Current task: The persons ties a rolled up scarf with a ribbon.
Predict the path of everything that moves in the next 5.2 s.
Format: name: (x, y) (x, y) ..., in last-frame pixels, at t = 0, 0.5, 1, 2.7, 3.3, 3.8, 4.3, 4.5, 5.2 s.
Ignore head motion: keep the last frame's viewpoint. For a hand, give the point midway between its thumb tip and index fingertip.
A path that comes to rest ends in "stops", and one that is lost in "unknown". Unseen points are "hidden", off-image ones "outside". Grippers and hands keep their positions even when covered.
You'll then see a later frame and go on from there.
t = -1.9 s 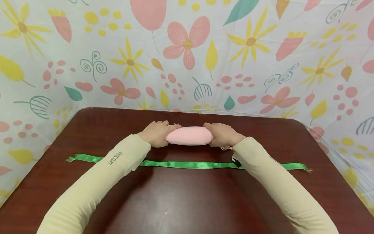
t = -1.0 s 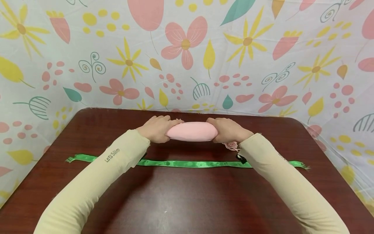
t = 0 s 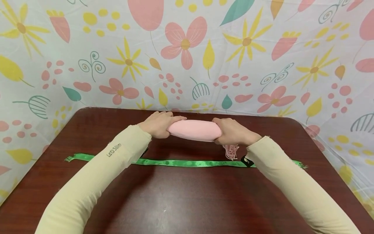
rolled pink fringed scarf: (195, 130) (197, 130) (197, 131) (199, 138) (198, 152) (197, 163) (194, 166) (194, 168) (191, 173)
left hand: (183, 125) (185, 123) (186, 120) (189, 121) (192, 128) unknown
right hand: (221, 135) (224, 137) (222, 142) (219, 153) (212, 169) (207, 179) (203, 185) (202, 185) (200, 191)

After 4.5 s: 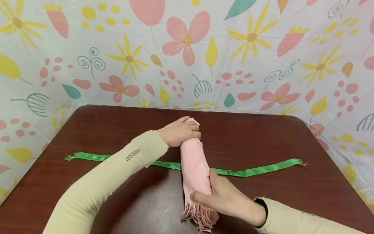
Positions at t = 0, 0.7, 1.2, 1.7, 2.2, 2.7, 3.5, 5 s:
rolled pink fringed scarf: (196, 168) (193, 173) (192, 169) (191, 166) (191, 166) (190, 166) (187, 166) (187, 166)
left hand: (201, 139) (198, 143) (198, 141) (198, 135) (199, 134) (200, 134) (182, 129) (128, 155)
right hand: (205, 185) (202, 191) (201, 187) (200, 182) (201, 181) (202, 175) (218, 169) (241, 168)

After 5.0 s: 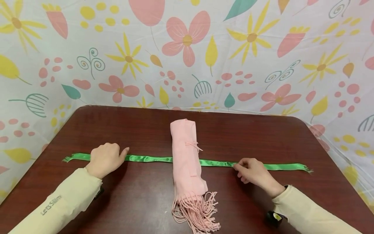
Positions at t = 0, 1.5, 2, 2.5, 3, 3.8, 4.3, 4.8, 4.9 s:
green satin ribbon: (169, 159) (168, 160) (168, 159) (169, 159) (168, 159) (169, 159) (169, 158) (189, 126) (190, 123)
left hand: (127, 156) (129, 153) (139, 140) (149, 135) (160, 130) (178, 124) (186, 122) (196, 125) (197, 125)
right hand: (241, 169) (242, 161) (235, 153) (225, 143) (221, 138) (210, 133) (199, 133) (194, 133) (193, 133)

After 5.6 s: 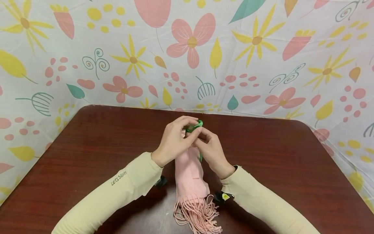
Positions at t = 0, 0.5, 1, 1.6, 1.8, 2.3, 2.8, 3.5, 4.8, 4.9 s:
green satin ribbon: (195, 127) (195, 131) (193, 135) (189, 139) (188, 138) (187, 142) (188, 148) (188, 149) stops
left hand: (206, 127) (192, 126) (195, 132) (184, 136) (180, 134) (172, 133) (164, 138) (155, 148) (144, 154) (143, 155)
right hand: (195, 133) (197, 132) (200, 131) (203, 133) (205, 132) (214, 133) (225, 134) (241, 139) (248, 149) (248, 150)

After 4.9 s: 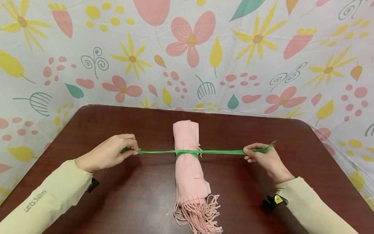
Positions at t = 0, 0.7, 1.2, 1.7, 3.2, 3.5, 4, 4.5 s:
left hand: (143, 155) (139, 158) (143, 157) (148, 160) (155, 158) (158, 161) (161, 164) (158, 164)
right hand: (248, 150) (250, 153) (248, 152) (242, 153) (259, 149) (258, 146) (244, 149) (233, 155)

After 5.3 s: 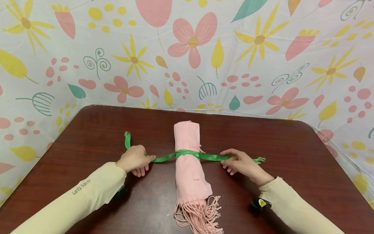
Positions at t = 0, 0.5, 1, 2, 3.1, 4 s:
left hand: (157, 164) (159, 164) (163, 150) (176, 139) (192, 134) (201, 137)
right hand: (226, 159) (227, 160) (226, 157) (223, 145) (206, 138) (198, 136)

